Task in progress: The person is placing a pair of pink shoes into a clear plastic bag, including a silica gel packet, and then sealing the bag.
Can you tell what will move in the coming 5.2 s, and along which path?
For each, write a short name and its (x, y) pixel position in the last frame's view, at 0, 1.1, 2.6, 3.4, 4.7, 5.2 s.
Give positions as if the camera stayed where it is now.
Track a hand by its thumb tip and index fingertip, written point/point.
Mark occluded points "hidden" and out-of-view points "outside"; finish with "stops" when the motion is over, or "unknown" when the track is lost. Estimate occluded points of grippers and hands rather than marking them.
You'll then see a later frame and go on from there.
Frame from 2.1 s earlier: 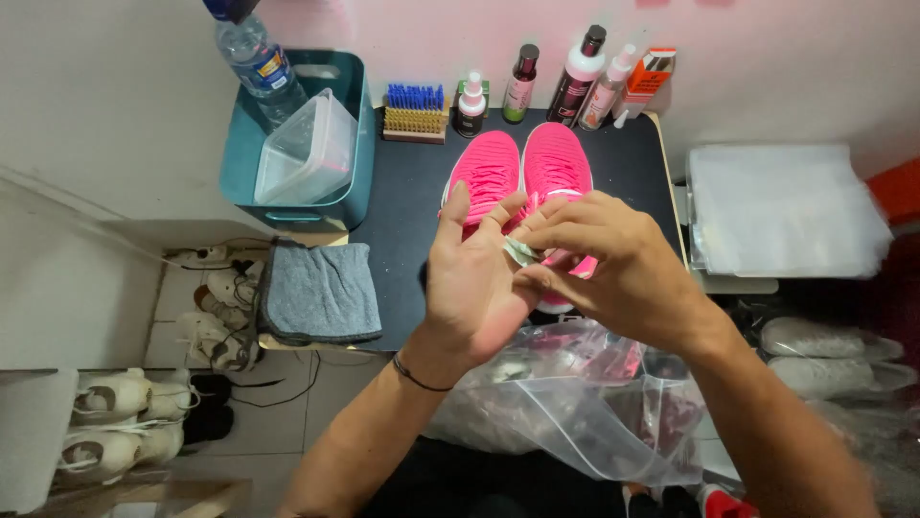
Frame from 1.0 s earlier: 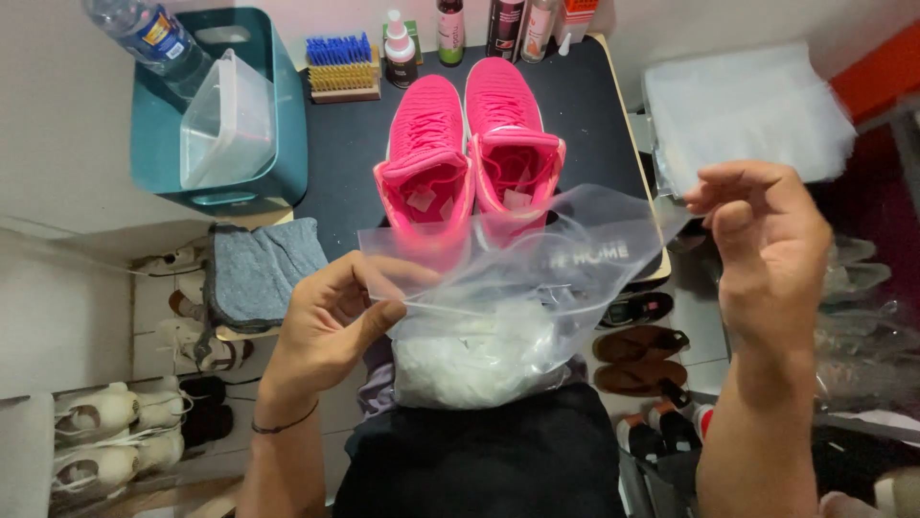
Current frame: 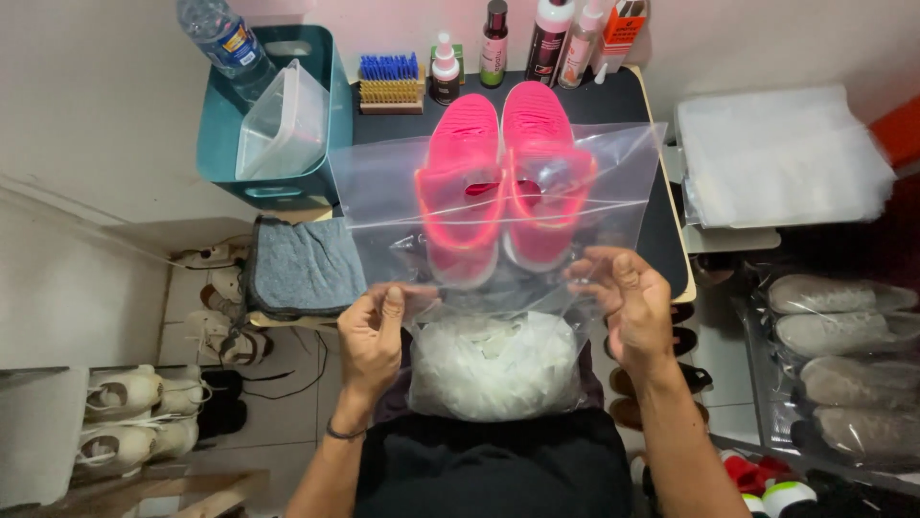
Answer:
clear zip bag filled with silica gel packets: (499, 281) (493, 276) (496, 253) (499, 250) (500, 246) (504, 241)
left hand: (402, 283)/(432, 294) (368, 265)/(383, 290) (368, 194)/(381, 202) (370, 187)/(383, 199) (369, 188)/(381, 198) (378, 178)/(350, 157)
right hand: (622, 251)/(590, 251) (626, 249)/(595, 266) (632, 179)/(615, 205) (647, 175)/(632, 191) (621, 179)/(610, 187) (622, 178)/(612, 189)

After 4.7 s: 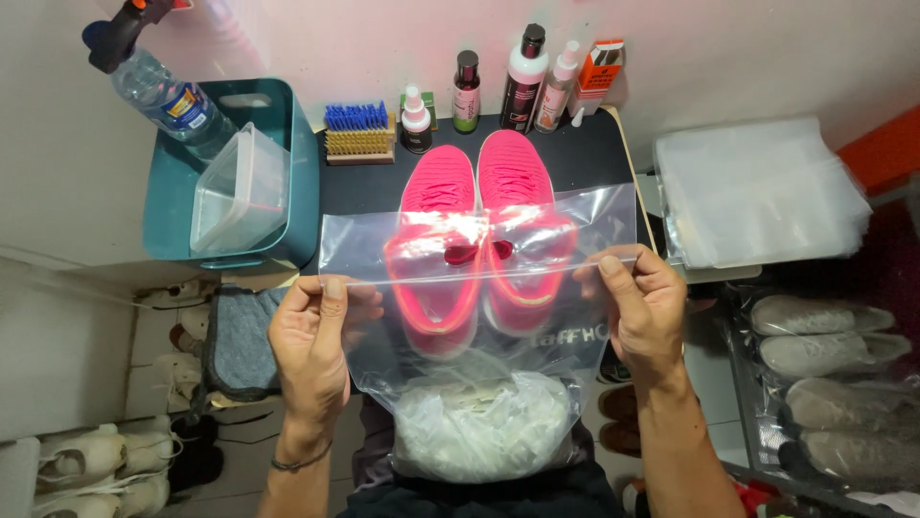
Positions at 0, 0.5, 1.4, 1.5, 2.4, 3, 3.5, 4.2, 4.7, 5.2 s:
clear zip bag filled with silica gel packets: (480, 334) (484, 335) (485, 352) stops
left hand: (333, 280)/(348, 285) (341, 280)/(309, 252) (585, 287)/(588, 237) (590, 287)/(591, 230) (595, 287)/(597, 214) (567, 288)/(573, 219) (556, 290)/(557, 217) (537, 284)/(547, 222) (551, 287)/(554, 221) (558, 294)/(561, 222)
right hand: (606, 257)/(594, 263) (607, 258)/(597, 267) (593, 267)/(590, 267) (591, 266)/(587, 266) (604, 267)/(597, 269) (588, 279)/(587, 276) (575, 272)/(575, 274) (566, 280)/(570, 278) stops

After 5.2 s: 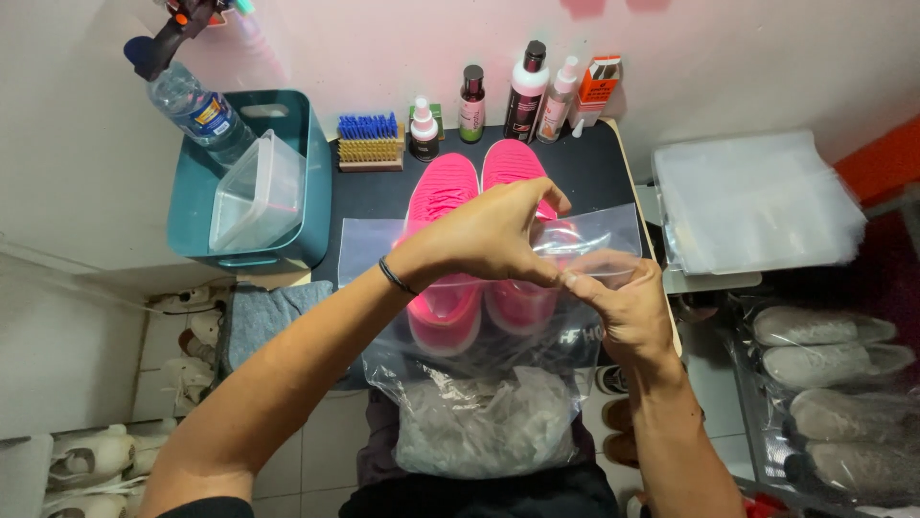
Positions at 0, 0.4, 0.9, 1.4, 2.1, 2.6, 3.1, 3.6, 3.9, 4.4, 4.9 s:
clear zip bag filled with silica gel packets: (484, 342) (484, 343) (482, 342) (482, 345) (478, 346) (473, 350) (465, 354) (462, 358) stops
left hand: (556, 284)/(559, 218) (552, 279)/(559, 220) (531, 277)/(539, 231) (507, 278)/(514, 241) (483, 275)/(495, 251) (487, 286)/(520, 226) (486, 295)/(513, 228) (481, 282)/(487, 227) (487, 282)/(490, 225) (467, 297)/(473, 234) (453, 287)/(465, 230)
right hand: (562, 275)/(568, 271) (571, 271)/(574, 267) (602, 265)/(600, 269) (619, 263)/(612, 269) (625, 269)/(616, 275) (536, 287)/(628, 176) (509, 295)/(536, 283) (506, 292)/(534, 293) (509, 291)/(513, 287) (502, 300)/(511, 289) (504, 291)/(513, 279)

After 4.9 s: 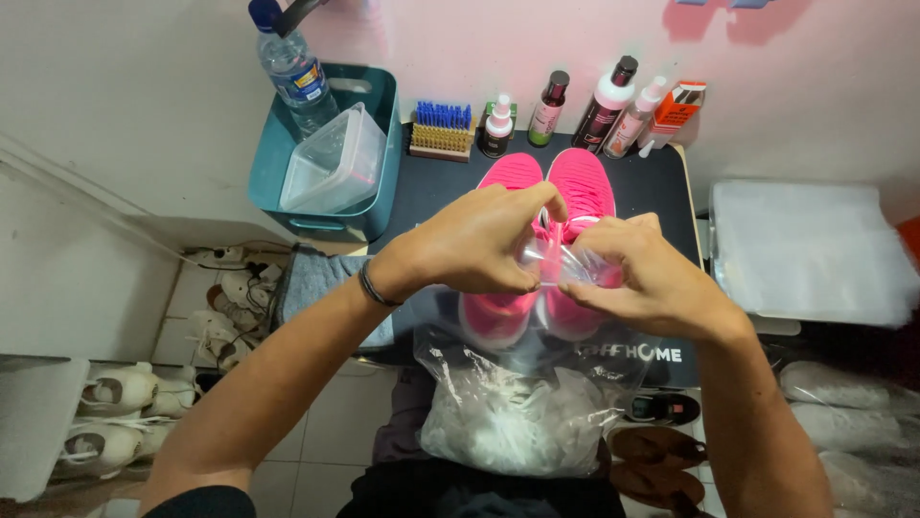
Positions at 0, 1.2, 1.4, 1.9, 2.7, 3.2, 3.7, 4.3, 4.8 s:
left hand: (529, 279)/(548, 226) (502, 276)/(533, 218) (500, 279)/(528, 211) (484, 276)/(509, 208) (456, 260)/(459, 259) (464, 265)/(470, 260) (477, 266)/(483, 261) (486, 269)/(488, 266) (487, 275)/(490, 264)
right hand: (571, 292)/(581, 282) (542, 295)/(542, 283) (542, 286)/(544, 283) (530, 282)/(525, 277) (533, 281)/(534, 283) (534, 282)/(535, 284) (534, 284)/(535, 288) (524, 283)/(521, 284) (526, 282)/(516, 277)

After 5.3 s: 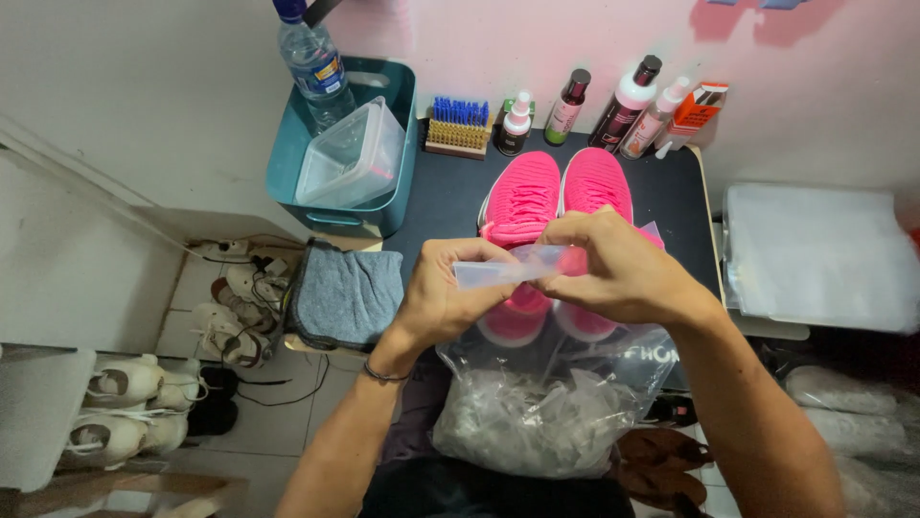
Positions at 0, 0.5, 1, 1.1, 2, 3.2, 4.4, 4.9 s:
clear zip bag filled with silica gel packets: (539, 353) (541, 346) (538, 347) (537, 344) (547, 343) (547, 343) (548, 340) (545, 334)
left hand: (513, 283)/(520, 271) (509, 274)/(516, 266) (485, 265)/(485, 259) (478, 262)/(481, 257) (464, 253)/(471, 257) (449, 253)/(454, 257) (549, 246)/(528, 290) (774, 237)/(773, 249)
right hand: (539, 286)/(534, 273) (576, 289)/(576, 289) (610, 295)/(619, 287) (616, 296)/(627, 289) (691, 298)/(697, 309) (728, 297)/(733, 311) (734, 279)/(701, 311) (778, 263)/(770, 253)

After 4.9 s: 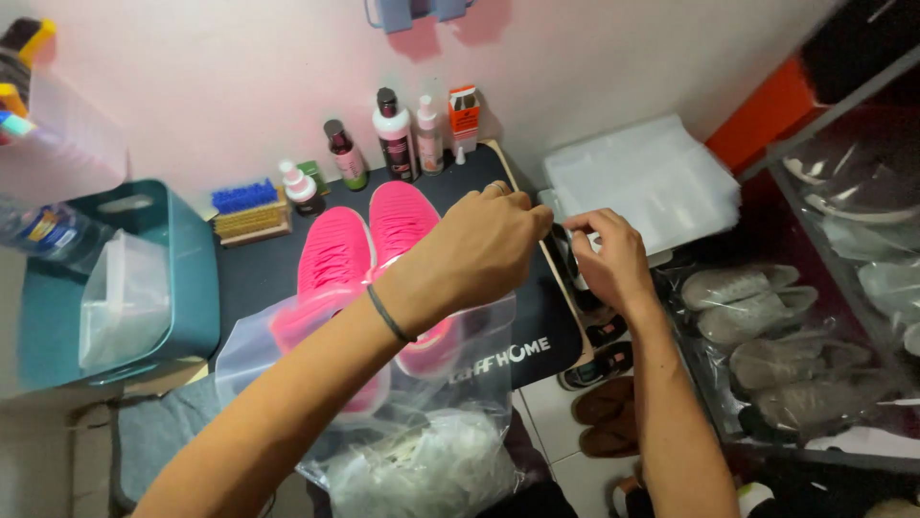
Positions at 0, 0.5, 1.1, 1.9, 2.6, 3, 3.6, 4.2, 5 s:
empty clear plastic zip bag: (641, 187) (641, 187) (641, 187) (660, 170) (660, 138) (661, 118) (691, 143) (574, 199) (308, 261)
left hand: (519, 233)/(531, 239) (569, 189)/(569, 191) (609, 219)/(592, 188) (604, 143)/(596, 152) (595, 58)/(583, 87) (621, 16)/(601, 47) (644, 99)/(660, 59) (439, 122)/(427, 77) (34, 287)/(96, 252)
right hand: (574, 233)/(566, 225) (604, 208)/(611, 192) (632, 218)/(624, 207) (589, 208)/(607, 182) (585, 203)/(598, 183) (586, 201)/(599, 179) (639, 121)/(618, 103) (591, 105)/(513, 38) (250, 169)/(215, 232)

